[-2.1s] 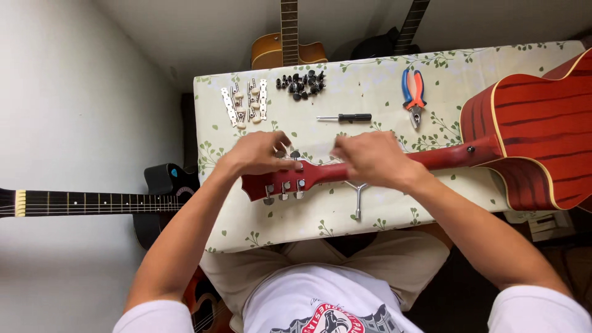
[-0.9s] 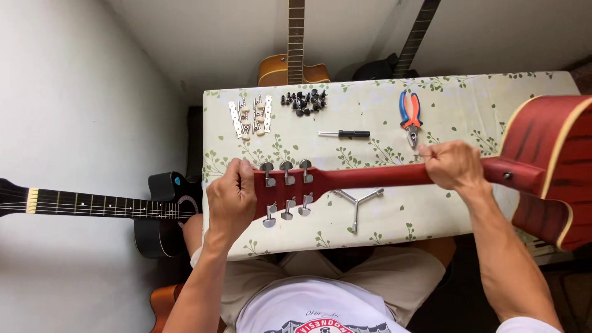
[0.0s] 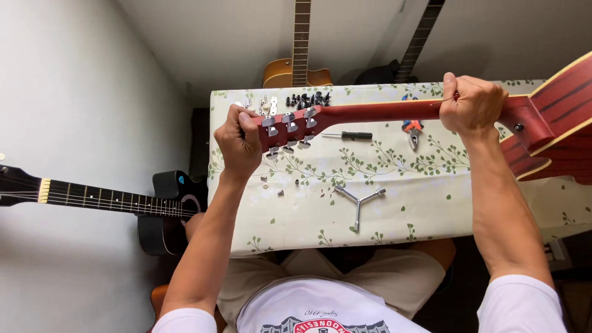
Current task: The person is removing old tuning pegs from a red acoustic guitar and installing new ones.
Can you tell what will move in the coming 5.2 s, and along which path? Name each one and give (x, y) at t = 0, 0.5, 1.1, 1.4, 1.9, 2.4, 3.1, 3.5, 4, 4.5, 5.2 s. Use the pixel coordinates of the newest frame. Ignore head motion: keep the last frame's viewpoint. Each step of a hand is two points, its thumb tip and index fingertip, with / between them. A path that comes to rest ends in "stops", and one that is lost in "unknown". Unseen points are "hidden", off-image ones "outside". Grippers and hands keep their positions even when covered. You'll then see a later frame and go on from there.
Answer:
red acoustic guitar: (523, 113) (515, 141) (514, 168) (506, 169) (484, 175) (480, 184) (490, 186) (489, 182) stops
red and clear handled screwdriver: hidden hidden (443, 155) (441, 152) (443, 177) (439, 187) (436, 183) (445, 202) (403, 199) (394, 215) (401, 191)
small metal tuner bushing nut: (297, 182) (297, 182) hidden hidden hidden hidden hidden (297, 178) (275, 187) (293, 208) (299, 205)
left hand: (244, 114)/(255, 124) (236, 143)/(254, 157) (224, 182)/(243, 203) (229, 182)/(233, 207) (238, 192)/(240, 213) (235, 196)/(240, 212) (292, 172)/(289, 171) (295, 182)/(296, 179) (269, 195)/(274, 180) (290, 211)/(292, 207) (295, 209)/(299, 206)
right hand: (449, 75)/(458, 102) (452, 107)/(454, 134) (434, 154)/(450, 176) (442, 155)/(454, 176) (435, 161)/(447, 181) (431, 170)/(441, 191) (428, 169)/(433, 182) (438, 183)/(427, 190) (386, 189)/(386, 181) (379, 203)/(376, 205) (407, 213)/(409, 214)

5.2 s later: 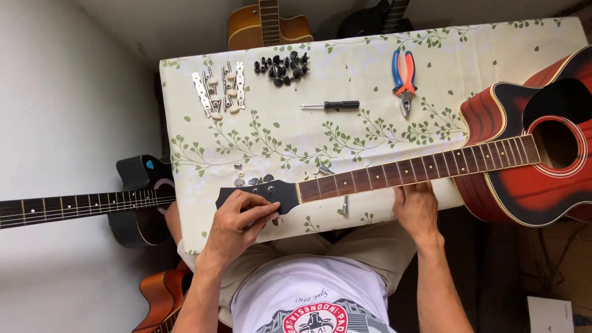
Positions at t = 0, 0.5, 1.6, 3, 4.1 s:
Y-shaped metal socket wrench: (346, 201) (347, 189) (313, 239) (209, 246) (225, 233)
red and clear handled screwdriver: (391, 178) (393, 159) stops
left hand: (274, 211)/(278, 208) (272, 212)/(273, 205) (268, 213)/(268, 207) (262, 214)/(258, 213) (266, 212)/(266, 214)
right hand: (398, 190)/(401, 190) (354, 194)/(362, 186) (331, 235)/(319, 220) (271, 203)/(257, 216) (254, 209)/(246, 215)

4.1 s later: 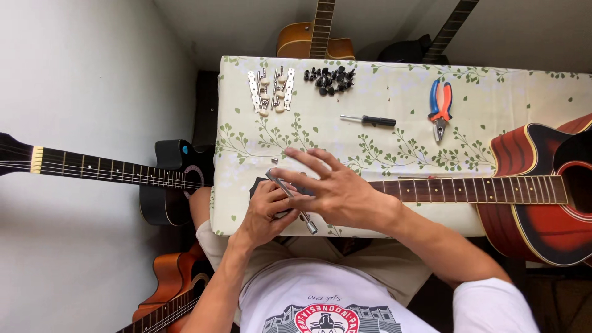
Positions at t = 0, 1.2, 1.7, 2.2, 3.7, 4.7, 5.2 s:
red acoustic guitar: (514, 190) (514, 190) (514, 190) (517, 182) (519, 171) stops
Y-shaped metal socket wrench: (294, 200) (270, 201) (297, 202) (302, 177) (285, 165) (290, 170) (284, 151)
left hand: (302, 205)/(302, 206) (301, 207)/(296, 211) (304, 209)/(306, 204) (308, 187)/(309, 180) (306, 170)/(302, 167) (305, 169)/(300, 167) (305, 163)/(304, 165)
right hand: (298, 197)/(290, 201) (292, 196)/(278, 204) (321, 170)/(329, 159) (359, 188)/(359, 173) (287, 174)/(298, 162) (289, 178)/(299, 159) (301, 151)/(286, 163)

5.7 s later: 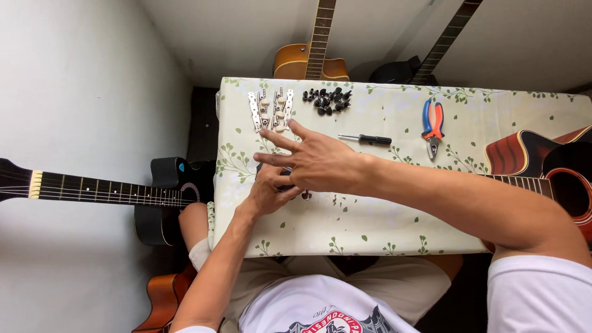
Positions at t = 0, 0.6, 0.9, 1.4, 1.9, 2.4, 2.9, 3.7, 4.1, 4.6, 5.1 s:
Y-shaped metal socket wrench: (296, 176) (304, 192) (296, 189) (289, 184) (335, 152) (382, 156) (382, 156) (379, 159) (380, 160) (378, 158) (395, 144)
small metal tuner bushing nut: hidden hidden hidden hidden hidden hidden (277, 151) (297, 180) stops
left hand: (305, 186)/(303, 188) (305, 187)/(304, 186) (306, 188)/(304, 187) (306, 187)/(300, 188) (284, 169)/(291, 164) (259, 165)/(261, 155) (276, 148)/(273, 147) (291, 180)/(290, 180) (298, 185)/(298, 184) (295, 185)/(296, 184) (295, 186)/(293, 182)
right hand: (313, 174)/(306, 178) (310, 170)/(314, 175) (312, 171)/(320, 176) (305, 186)/(304, 174) (331, 159)/(319, 160) (381, 157)/(372, 151) (382, 161)/(371, 155) (381, 162)/(368, 154) (377, 157)/(369, 154) (374, 156)/(367, 152) (386, 131)/(388, 124)

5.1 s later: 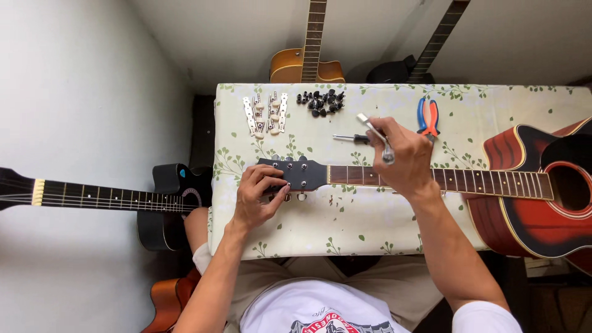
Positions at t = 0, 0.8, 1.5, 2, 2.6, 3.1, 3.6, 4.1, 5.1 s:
Y-shaped metal socket wrench: (383, 141) (267, 187) (271, 175) (267, 178) (276, 175) stops
right hand: (373, 129)/(374, 122) (272, 184)/(280, 181) (279, 162)/(270, 161) (270, 178)/(282, 173) (283, 180)/(272, 168) (278, 189)/(281, 186) (276, 185)/(283, 185) stops

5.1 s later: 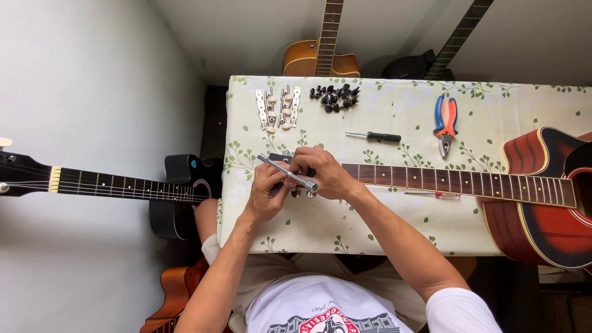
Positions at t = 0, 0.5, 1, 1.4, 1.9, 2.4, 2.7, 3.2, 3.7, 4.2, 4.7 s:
Y-shaped metal socket wrench: (289, 174) (286, 175) (285, 175) (289, 171) (291, 174) (285, 175) (286, 172) (277, 184) (274, 171) (315, 149) (381, 145)
left hand: (294, 181)/(296, 182) (295, 180)/(297, 182) (292, 181)/(295, 181) (298, 184)/(292, 179) (299, 184)/(292, 180) (298, 184)/(295, 180) (294, 184)/(296, 181) (292, 184)/(291, 186) (289, 182)/(293, 187) (273, 170)/(277, 164) (291, 208)/(293, 204)
right hand: (285, 182)/(295, 179) (291, 177)/(293, 158) (298, 176)/(290, 174) (288, 181)/(291, 179) (288, 186)/(294, 181) (310, 173)/(268, 176) (301, 173)/(281, 178) (280, 183)/(289, 175) (284, 171)/(287, 174) (307, 149)/(317, 152) (372, 133)/(371, 155)

